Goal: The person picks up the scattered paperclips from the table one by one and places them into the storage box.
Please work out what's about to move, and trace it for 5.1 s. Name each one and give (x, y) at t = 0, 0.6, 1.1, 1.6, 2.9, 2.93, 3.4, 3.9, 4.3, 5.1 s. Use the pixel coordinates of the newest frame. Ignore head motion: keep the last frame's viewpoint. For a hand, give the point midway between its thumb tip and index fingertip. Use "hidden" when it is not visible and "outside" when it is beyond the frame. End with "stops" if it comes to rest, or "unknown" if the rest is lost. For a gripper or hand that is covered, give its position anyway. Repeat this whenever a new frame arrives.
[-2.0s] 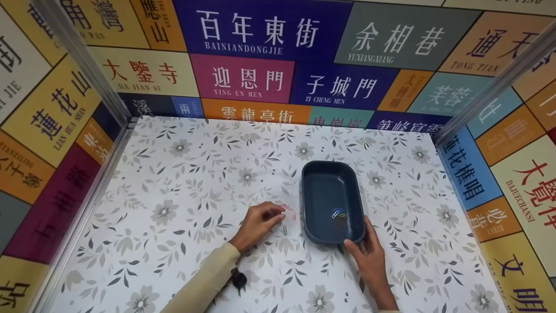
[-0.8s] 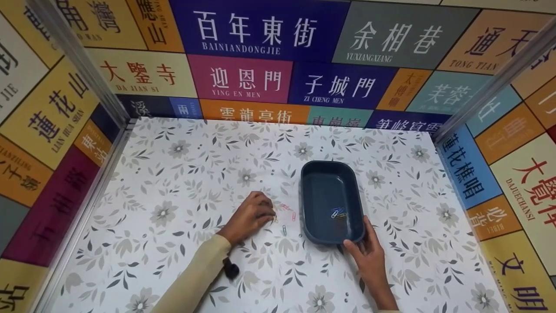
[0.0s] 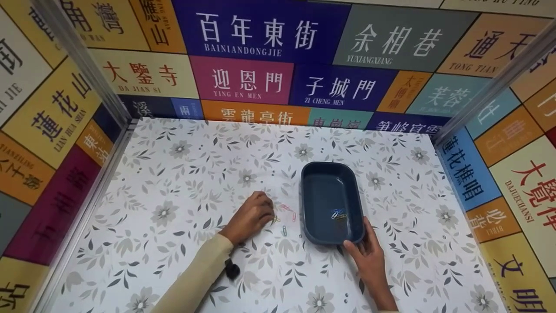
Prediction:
yellow paperclip: (275, 220) (275, 219) (275, 212) (282, 207) (300, 199) (301, 199) (308, 198) (316, 197) (322, 196) (334, 198)
left hand: (280, 212) (279, 213) (279, 206) (282, 202) (302, 195) (302, 195) (311, 193) (318, 192) (324, 191) (337, 192)

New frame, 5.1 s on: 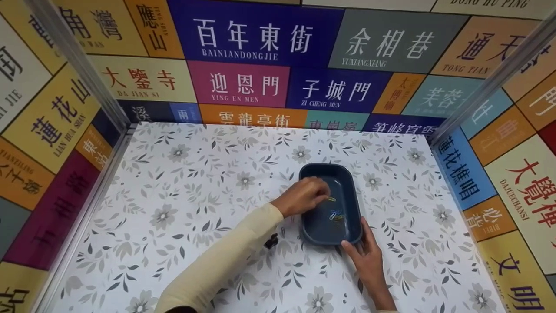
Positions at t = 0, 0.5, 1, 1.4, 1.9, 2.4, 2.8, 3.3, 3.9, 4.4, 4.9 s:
yellow paperclip: (331, 199) (340, 201) (346, 206) (341, 208) (336, 211) (330, 213) stops
left hand: (334, 192) (341, 195) (347, 200) (343, 200) (337, 200) (334, 201) (334, 198) (334, 195) (324, 194) (314, 194) (307, 195)

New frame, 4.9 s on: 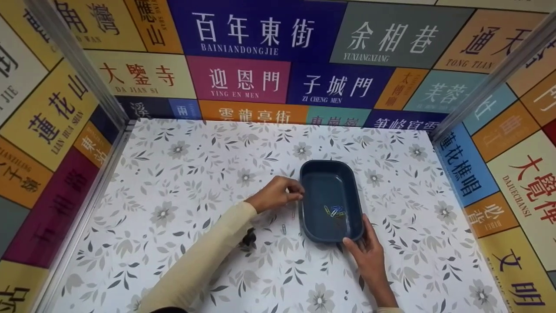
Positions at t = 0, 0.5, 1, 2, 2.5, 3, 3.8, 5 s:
red paperclip: hidden (286, 206) (286, 206) (286, 206) (286, 206) (286, 207) (284, 204) (306, 190)
left hand: (308, 192) (297, 191) (294, 196) (289, 203) (289, 202) (288, 203) (286, 198) (310, 187)

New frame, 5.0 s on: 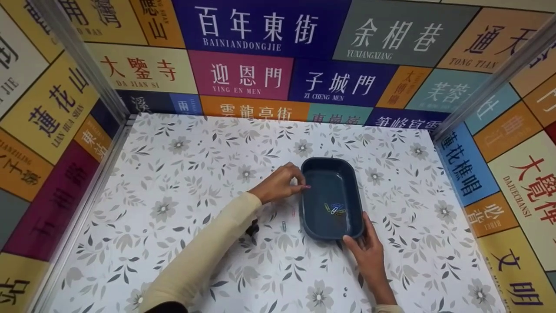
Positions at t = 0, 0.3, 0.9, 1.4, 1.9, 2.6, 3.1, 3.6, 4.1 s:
red paperclip: (307, 187) (314, 185) (321, 182) (328, 184) (339, 185) (339, 195) (334, 196) (330, 193) (330, 193)
left hand: (311, 184) (318, 182) (325, 179) (332, 181) (340, 180) (341, 190) (339, 190) (339, 185) (339, 183)

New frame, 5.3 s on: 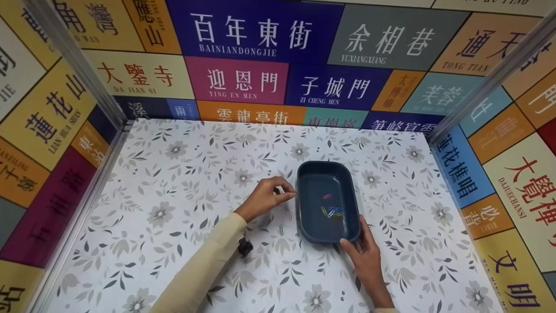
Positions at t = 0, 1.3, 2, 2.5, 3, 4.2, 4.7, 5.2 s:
white paperclip: hidden (280, 218) (280, 218) (280, 218) (279, 218) (287, 207) (300, 201) (311, 195)
left hand: (300, 190) (289, 208) (283, 210) (285, 211) (284, 212) (289, 203) (301, 196) (312, 191)

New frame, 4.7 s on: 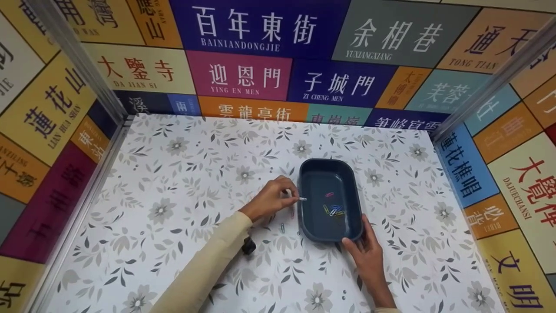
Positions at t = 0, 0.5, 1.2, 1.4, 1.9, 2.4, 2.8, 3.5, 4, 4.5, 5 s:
white paperclip: (302, 199) (313, 193) (331, 186) (334, 188) (336, 190) (337, 195) (337, 201) (332, 203) stops
left hand: (303, 194) (315, 189) (331, 181) (334, 182) (337, 184) (338, 188) (337, 193) (345, 187) (345, 186) (335, 187) (329, 189)

